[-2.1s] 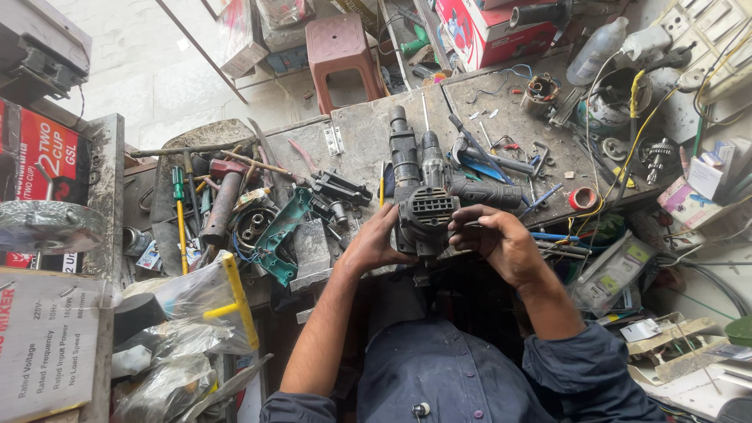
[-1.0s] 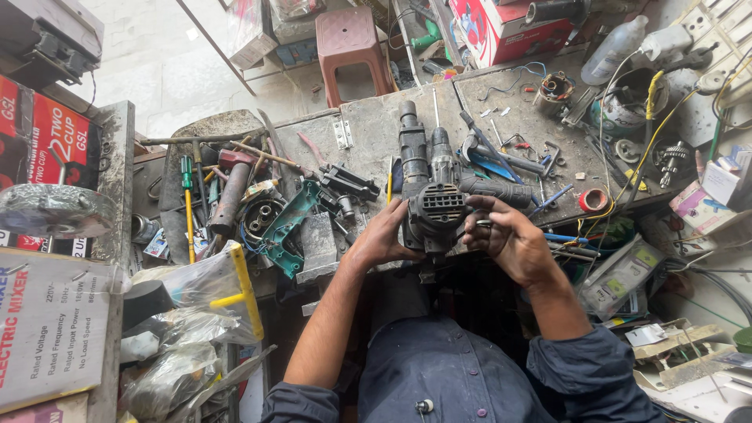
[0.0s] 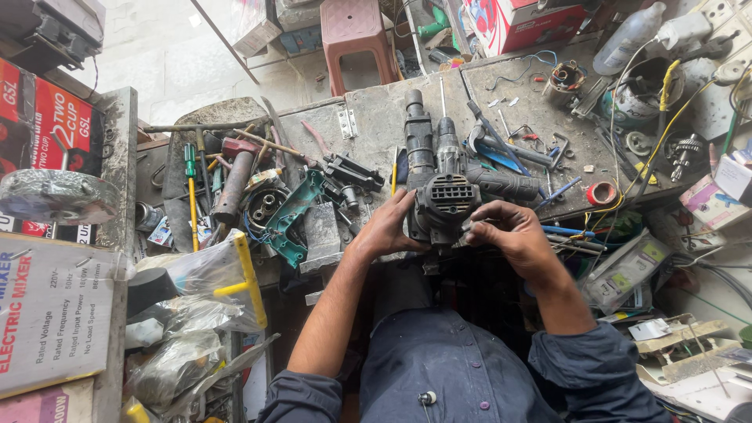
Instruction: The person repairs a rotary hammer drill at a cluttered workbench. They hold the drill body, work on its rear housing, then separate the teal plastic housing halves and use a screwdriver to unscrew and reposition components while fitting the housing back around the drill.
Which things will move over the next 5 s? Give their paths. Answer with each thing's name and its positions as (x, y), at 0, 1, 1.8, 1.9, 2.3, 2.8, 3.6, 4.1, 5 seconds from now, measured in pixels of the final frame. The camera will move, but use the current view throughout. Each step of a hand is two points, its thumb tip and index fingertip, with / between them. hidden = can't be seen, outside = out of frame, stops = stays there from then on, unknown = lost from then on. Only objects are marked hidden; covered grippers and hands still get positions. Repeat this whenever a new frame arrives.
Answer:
L-shaped metal hex key: (464, 234) (480, 232) (483, 226) (475, 231) (487, 218) (475, 215) (469, 220) (477, 223) (477, 235)
right hand: (477, 225)/(473, 216) (482, 233)/(476, 217) (496, 228)/(481, 208) (483, 227)/(477, 208) (502, 204)/(485, 187) (472, 210)/(477, 200) (467, 208)/(479, 196) (499, 218)/(473, 195) (485, 249)/(466, 232)

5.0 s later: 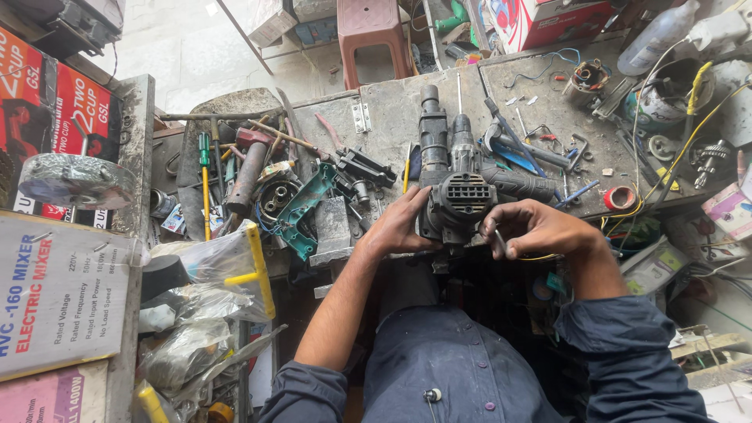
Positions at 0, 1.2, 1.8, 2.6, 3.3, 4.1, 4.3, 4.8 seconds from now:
L-shaped metal hex key: (499, 240) (496, 234) (494, 221) (490, 219) (486, 221) (495, 230) (500, 229) (491, 229)
right hand: (507, 255)/(487, 236) (496, 245)/(492, 227) (501, 205)/(499, 198) (489, 218)/(508, 215) (496, 211)/(504, 208) (509, 240)/(477, 229) (513, 240)/(490, 223) (501, 240)/(471, 227)

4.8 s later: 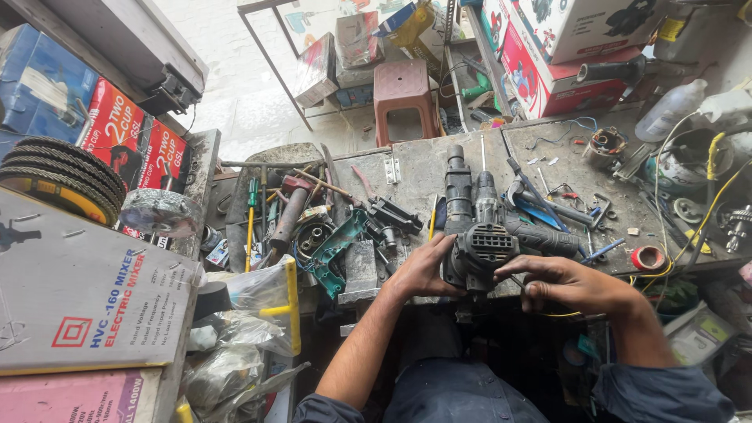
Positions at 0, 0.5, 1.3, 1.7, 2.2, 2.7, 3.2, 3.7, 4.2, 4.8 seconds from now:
L-shaped metal hex key: (516, 281) (513, 278) (505, 279) (504, 264) (502, 271) (506, 267) (530, 270) (494, 274) hidden hidden
right hand: (525, 292)/(497, 278) (515, 291)/(504, 281) (497, 284)/(493, 276) (486, 263)/(504, 256) (492, 270)/(498, 262) (506, 269)/(505, 260) (522, 272)/(523, 271) (499, 283)/(495, 275) (509, 280)/(495, 270) (510, 278)/(500, 268)

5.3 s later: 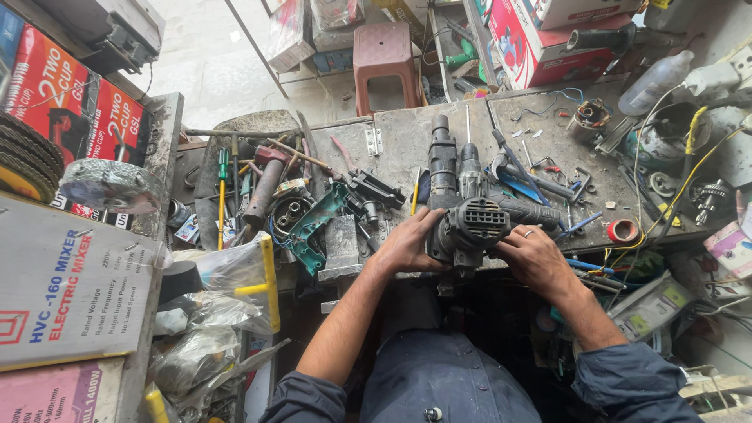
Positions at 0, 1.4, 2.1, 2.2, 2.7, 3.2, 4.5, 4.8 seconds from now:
L-shaped metal hex key: hidden (492, 262) (486, 263) (489, 264) (491, 253) (499, 244) (496, 257) (487, 257)
right hand: (507, 256)/(494, 247) (497, 279)/(502, 287) (488, 283)/(476, 287) (493, 280)/(483, 283) (508, 261)/(503, 252) (519, 250)/(501, 242) (507, 268)/(506, 259) (502, 265)/(495, 255)

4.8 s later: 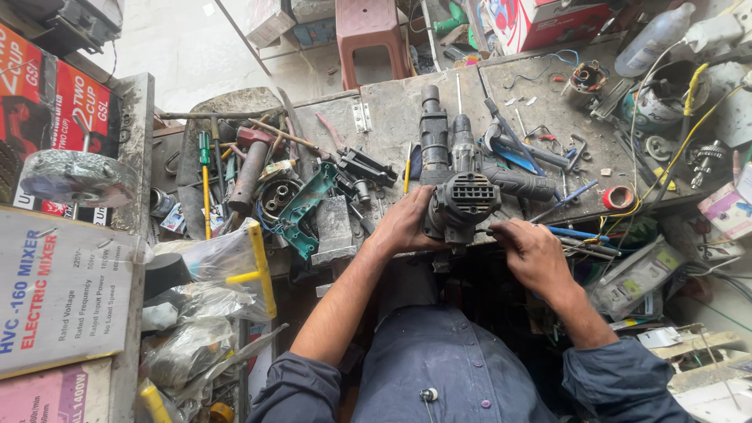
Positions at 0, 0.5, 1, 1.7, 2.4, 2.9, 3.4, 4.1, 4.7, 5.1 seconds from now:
right hand: (500, 237)/(493, 227) (506, 227)/(489, 219) (485, 231)/(493, 230) (487, 239)/(486, 230) (493, 234)/(483, 227) (493, 232)/(485, 223) (496, 228)/(483, 222) (485, 229)/(482, 223) stops

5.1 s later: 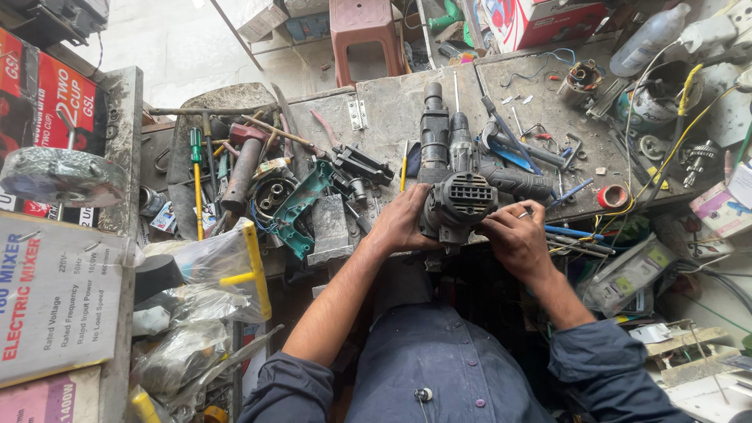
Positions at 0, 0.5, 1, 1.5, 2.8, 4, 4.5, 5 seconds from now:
L-shaped metal hex key: (477, 227) (477, 229) (481, 226) (483, 228) (482, 225) (484, 235) (511, 214) (589, 164)
right hand: (487, 229)/(480, 224) (481, 232)/(480, 223) (482, 228)/(484, 221) (489, 230)/(487, 223) (485, 233)/(483, 224) (492, 242)/(498, 245) (526, 225)/(526, 229) (590, 171)/(592, 154)

